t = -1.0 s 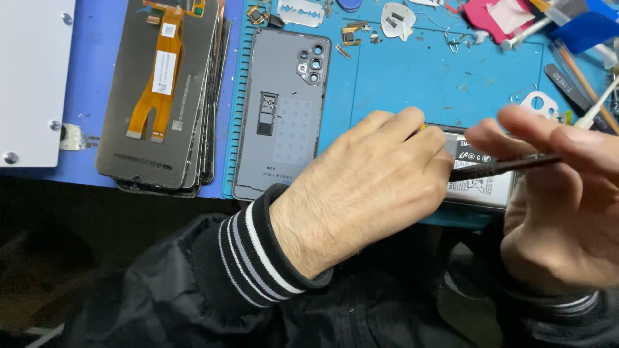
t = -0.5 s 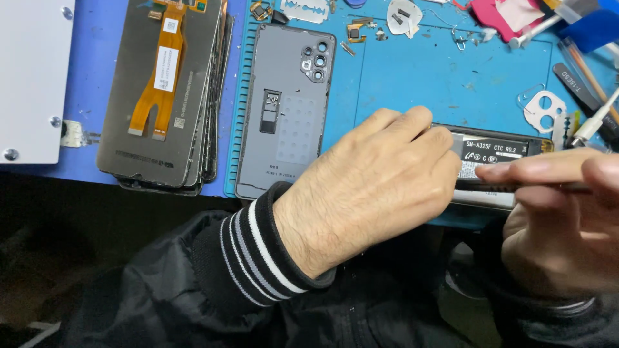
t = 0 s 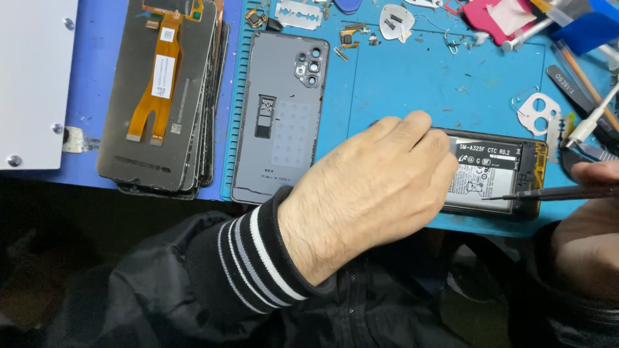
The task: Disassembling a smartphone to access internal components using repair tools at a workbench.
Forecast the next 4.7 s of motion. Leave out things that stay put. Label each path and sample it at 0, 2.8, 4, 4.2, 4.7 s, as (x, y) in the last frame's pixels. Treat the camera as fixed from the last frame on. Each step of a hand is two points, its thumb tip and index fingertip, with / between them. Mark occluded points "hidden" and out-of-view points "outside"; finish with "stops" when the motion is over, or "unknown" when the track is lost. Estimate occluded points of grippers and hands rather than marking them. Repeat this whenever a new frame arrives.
dark precision screwdriver: (559, 193) (525, 223) (491, 199) (494, 211) (492, 207)
left hand: (426, 156)/(417, 185) (461, 250)/(468, 179) (418, 172)/(425, 186) (418, 163)/(411, 205) (417, 168)/(413, 204)
right hand: outside/(598, 169) (539, 265)/(548, 216) (492, 192)/(536, 170) (522, 209)/(535, 204) (504, 231)/(547, 204)

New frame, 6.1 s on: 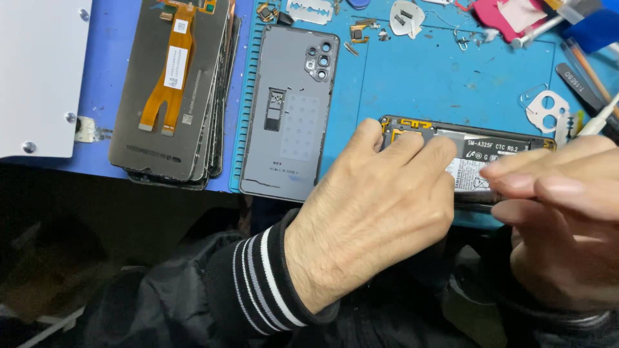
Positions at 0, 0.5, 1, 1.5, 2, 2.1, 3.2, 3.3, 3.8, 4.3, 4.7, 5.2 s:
dark precision screwdriver: (482, 197) (502, 203) (508, 189) (520, 190) (549, 185) (547, 186) (539, 139) (526, 115) (511, 109) (541, 88) (497, 106) (508, 98)
left hand: (424, 165)/(418, 204) (427, 168)/(420, 201) (428, 166)/(421, 202) (425, 163)/(420, 204) (447, 178)/(431, 192) (441, 175)/(421, 196) (421, 206)/(404, 92) (425, 207)/(400, 96) (428, 202)/(394, 101) (485, 117)/(511, 78) (497, 126)/(503, 57) (436, 119)/(454, 98)
right hand: (515, 230)/(543, 180) (531, 233)/(570, 201) (570, 188)/(579, 160) (527, 176)/(591, 154) outside/(588, 152) outside/(600, 138) outside/(572, 133) (594, 86)/(555, 102) (551, 75)/(530, 81) (529, 76)/(581, 60) (510, 72)/(575, 65) (546, 59)/(571, 32)

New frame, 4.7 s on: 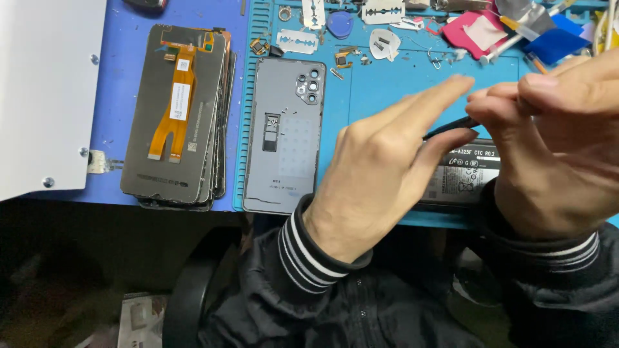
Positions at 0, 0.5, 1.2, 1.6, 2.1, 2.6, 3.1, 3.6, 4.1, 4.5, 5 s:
dark precision screwdriver: (468, 122) (476, 115) (465, 118) (473, 110) (479, 98) (479, 99) (478, 108) (549, 142) (546, 154) (544, 153) (541, 155)
left hand: (469, 140)/(467, 81) (417, 135)/(431, 116) (400, 120)/(403, 140) (396, 120)/(404, 143) (395, 119)/(405, 148) (403, 117)/(410, 142) (407, 114)/(412, 142) (395, 115)/(411, 148) (401, 110)/(406, 143) (392, 99)/(400, 138) (410, 109)/(407, 153)
right hand: (477, 92)/(529, 86) (504, 81)/(521, 60) (492, 81)/(511, 62) (519, 76)/(516, 67) (516, 91)/(517, 52) (527, 73)/(524, 49) (505, 81)/(531, 48) outside/(578, 114) outside/(603, 104) (608, 145)/(601, 102) (606, 151)/(597, 101)

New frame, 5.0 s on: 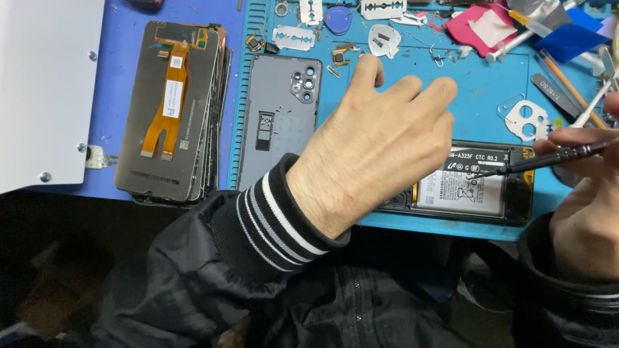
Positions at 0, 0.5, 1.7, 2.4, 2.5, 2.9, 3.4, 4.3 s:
dark precision screwdriver: (548, 159) (548, 161) (514, 162) (471, 181) (463, 178) (455, 182) (454, 172) (435, 170)
left hand: (411, 107)/(406, 153) (430, 118)/(416, 149) (349, 188)/(328, 127) (377, 222)/(350, 133) (377, 222)/(350, 135) (369, 181)/(366, 145) (411, 176)/(417, 165) (420, 181)/(428, 158)
right hand: (618, 156)/(611, 104) outside/(606, 107) (595, 148)/(548, 147) (509, 156)/(495, 171) (484, 149)/(494, 176) (490, 171)/(466, 158) (489, 160)/(501, 148) (470, 150)/(487, 156)

